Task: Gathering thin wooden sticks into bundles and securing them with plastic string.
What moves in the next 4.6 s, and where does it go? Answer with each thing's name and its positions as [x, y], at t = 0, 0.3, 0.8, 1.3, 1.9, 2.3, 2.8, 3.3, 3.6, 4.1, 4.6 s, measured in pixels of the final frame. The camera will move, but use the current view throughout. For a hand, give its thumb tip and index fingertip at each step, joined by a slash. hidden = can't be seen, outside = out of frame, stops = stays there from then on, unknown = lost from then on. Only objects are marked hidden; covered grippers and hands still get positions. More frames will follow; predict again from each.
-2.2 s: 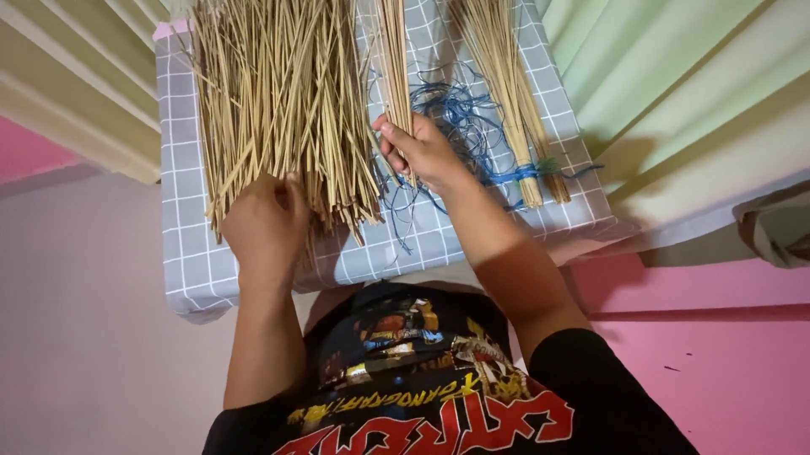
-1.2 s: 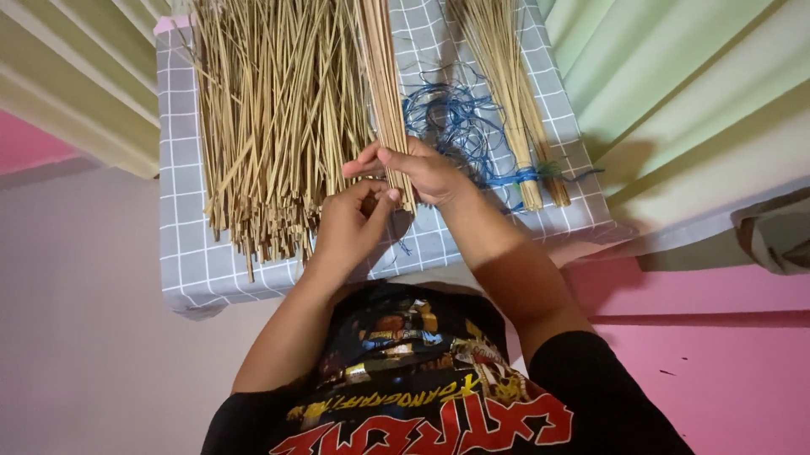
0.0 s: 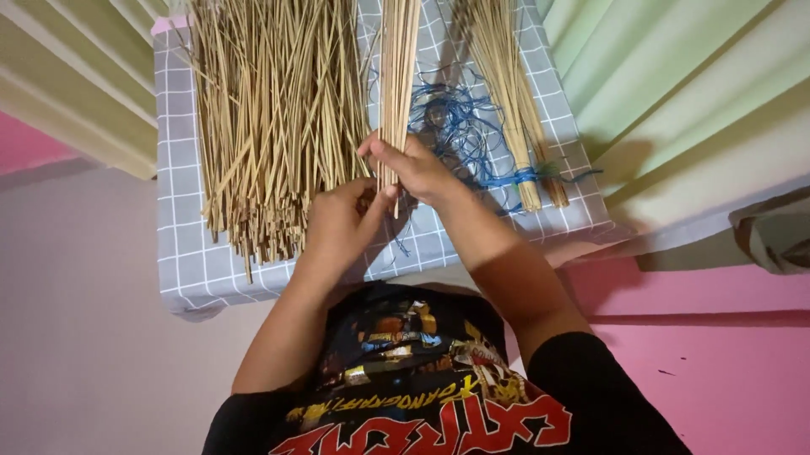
small bunch of thin wooden sticks: [396, 86] [394, 90] [409, 84] [407, 84] [404, 90] [390, 94] [399, 93] [417, 91] stops
left hand: [388, 194]/[382, 190] [370, 190]/[370, 204] [287, 168]/[289, 183] [286, 169]/[285, 182] [338, 178]/[334, 175] [385, 200]/[389, 204] [358, 195]/[361, 198] [285, 176]/[287, 194] [275, 174]/[278, 195] [198, 161]/[207, 173] [245, 170]/[250, 188]
right hand: [377, 135]/[363, 146] [373, 141]/[366, 153] [384, 131]/[380, 144] [383, 132]/[378, 146] [383, 129]/[375, 149] [375, 134]/[373, 169] [376, 142]/[386, 178] [392, 124]/[385, 151] stops

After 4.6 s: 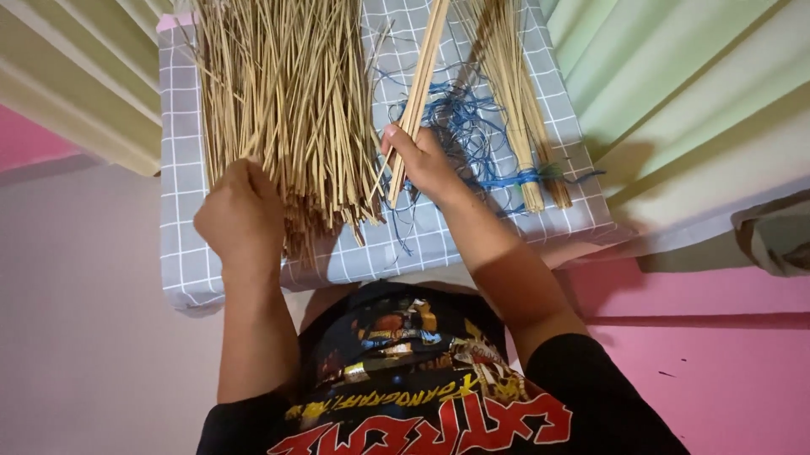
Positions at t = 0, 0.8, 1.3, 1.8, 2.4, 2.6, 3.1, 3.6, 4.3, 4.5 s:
small bunch of thin wooden sticks: [419, 88] [399, 90] [404, 89] [402, 95] [403, 100] [401, 102] [411, 104] [403, 108] [412, 111] [411, 112]
left hand: [247, 168]/[252, 186] [363, 183]/[359, 184] [298, 165]/[297, 186] [346, 175]/[342, 179] [369, 191]/[377, 200] [341, 182]/[347, 189] [285, 168]/[280, 165] [374, 205]/[379, 209] [283, 174]/[283, 193] [272, 169]/[271, 195]
right hand: [392, 126]/[385, 153] [379, 138]/[374, 162] [390, 127]/[375, 147] [384, 129]/[368, 156] [378, 134]/[381, 179] [378, 143]/[382, 181] [385, 137]/[384, 171] [381, 155]/[385, 193] [386, 146]/[387, 181] [387, 146]/[386, 181]

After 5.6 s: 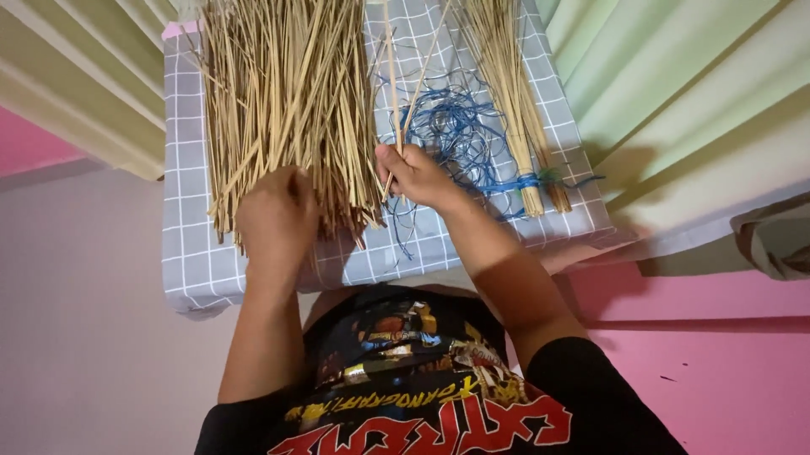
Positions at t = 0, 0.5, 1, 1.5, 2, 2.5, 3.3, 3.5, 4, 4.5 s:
small bunch of thin wooden sticks: [400, 107] [398, 108] [386, 107] [394, 81] [405, 82] hidden hidden hidden hidden hidden
thick bundle of wooden sticks: [508, 88] [508, 88] [508, 88] [508, 88] [508, 88] [508, 88] [511, 87] [512, 88] [536, 63] [585, 39]
blue plastic string tie: [526, 182] [526, 182] [526, 182] [526, 182] [526, 182] [526, 182] [524, 181] [526, 182] [572, 160] [598, 160]
left hand: [301, 175]/[300, 178] [312, 175]/[309, 176] [363, 196]/[360, 190] [206, 188]/[211, 187] [226, 193]/[217, 189] [215, 219]/[211, 214] [204, 220]/[196, 203] [208, 219]/[199, 203] [208, 221]/[201, 205] [198, 240]/[188, 225]
right hand: [385, 145]/[387, 184] [380, 147]/[385, 184] [386, 143]/[366, 171] [398, 132]/[380, 136] [391, 151]/[395, 114] [393, 153]/[393, 128] [528, 192]/[532, 178] [529, 191]/[538, 174] [572, 175]/[583, 143] [594, 174]/[612, 143]

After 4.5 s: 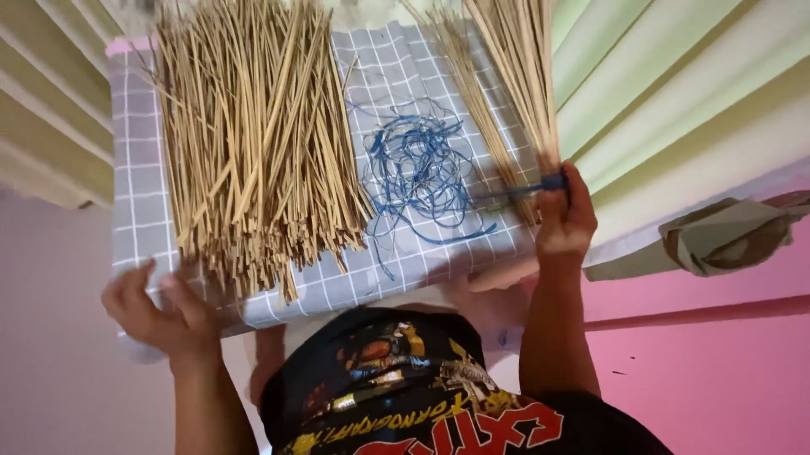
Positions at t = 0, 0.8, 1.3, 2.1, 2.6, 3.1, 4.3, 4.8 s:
thick bundle of wooden sticks: [529, 82] [335, 104] [372, 110] [380, 122] [405, 122] [398, 119] [164, 247] [144, 266]
blue plastic string tie: [551, 182] [368, 185] [366, 208] [372, 203] [371, 218] [402, 212] [325, 240] [556, 118]
left hand: [170, 276]/[159, 261] [351, 188]/[348, 162] [372, 219]/[357, 182] [372, 215]/[371, 212] [336, 216]/[338, 218] [367, 257]/[364, 246] [133, 218]/[170, 256] [50, 257]/[98, 284]
right hand: [548, 194]/[560, 167] [369, 212]/[371, 152] [370, 187]/[368, 130] [364, 162]/[357, 186] [382, 170]/[367, 177] [396, 152]/[380, 159] [385, 248]/[371, 240] [638, 39]/[614, 67]

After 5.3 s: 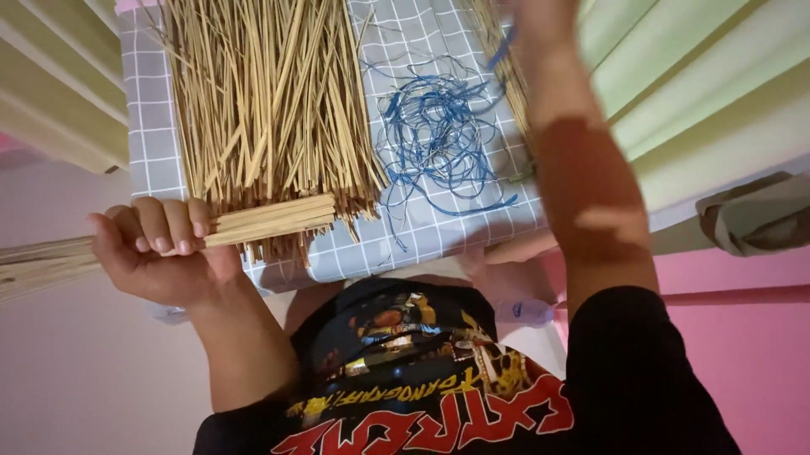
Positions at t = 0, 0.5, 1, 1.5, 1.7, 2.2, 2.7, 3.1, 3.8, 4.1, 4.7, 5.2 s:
thick bundle of wooden sticks: [171, 236] [179, 238] [191, 241] [191, 243] [189, 245] [190, 250] [222, 131] [361, 97] [398, 99] [459, 85] [497, 85] [536, 94]
blue plastic string tie: [546, 71] [499, 68] hidden hidden hidden hidden hidden hidden hidden hidden hidden hidden
tangle of blue plastic strings: [434, 133] [427, 133] [436, 117] [434, 96] [435, 95] [429, 112] stops
few thin wooden sticks: hidden hidden hidden hidden hidden hidden hidden hidden [336, 103] [281, 94] [103, 103] [144, 122]
left hand: [93, 220]/[138, 254] [104, 220]/[143, 254] [119, 223]/[156, 259] [126, 224]/[161, 256] [131, 226]/[164, 257] [169, 219]/[194, 258] [286, 184]/[308, 196] [363, 212]/[373, 199] [350, 205]/[364, 205] [288, 204]/[306, 183] [144, 205]/[141, 191] [162, 200]/[156, 192]

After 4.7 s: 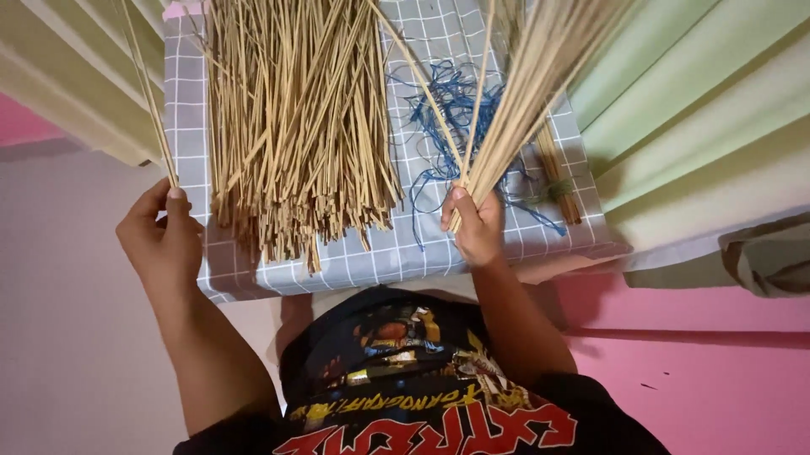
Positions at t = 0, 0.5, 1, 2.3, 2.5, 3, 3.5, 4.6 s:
thick bundle of wooden sticks: [519, 107] [556, 119] [502, 113] [505, 116] [505, 116] [486, 115] [504, 124] [463, 134]
few thin wooden sticks: [149, 95] [183, 116] [207, 108] [210, 104] [209, 103] [206, 104] [204, 108] hidden
left hand: [176, 194]/[173, 180] [191, 191]/[185, 182] [199, 189]/[201, 185] [206, 177]/[196, 175] [210, 178]/[199, 174] [204, 177]/[205, 173] [206, 181]/[201, 173] [402, 222]/[401, 203]
right hand: [457, 193]/[453, 184] [469, 197]/[466, 185] [454, 197]/[448, 187] [453, 203]/[450, 191] [451, 207]/[447, 191] [459, 210]/[457, 176] [466, 222]/[463, 181] [407, 236]/[405, 222]

